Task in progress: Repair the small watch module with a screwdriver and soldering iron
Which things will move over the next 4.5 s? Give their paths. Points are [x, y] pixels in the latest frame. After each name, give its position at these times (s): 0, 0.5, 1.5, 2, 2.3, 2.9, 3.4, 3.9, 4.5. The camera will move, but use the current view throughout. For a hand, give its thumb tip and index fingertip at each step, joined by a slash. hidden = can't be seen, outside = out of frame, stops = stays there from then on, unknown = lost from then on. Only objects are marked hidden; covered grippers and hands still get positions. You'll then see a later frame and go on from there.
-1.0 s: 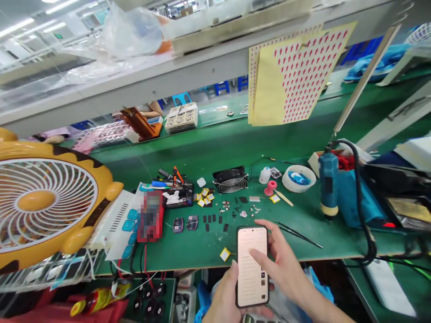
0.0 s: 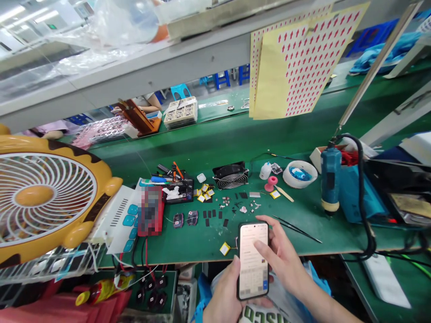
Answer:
black smartphone: [253, 260] [255, 260] [247, 253] [254, 263] [255, 262] [245, 256] [238, 252] [240, 250] [241, 248]
right hand: [250, 236]/[252, 220] [252, 236]/[255, 219] [258, 245]/[247, 237] [258, 230]/[256, 232] [264, 228]/[258, 233] [258, 243]/[253, 231] [246, 259]/[241, 240] [246, 258]/[236, 237] [246, 258]/[238, 235]

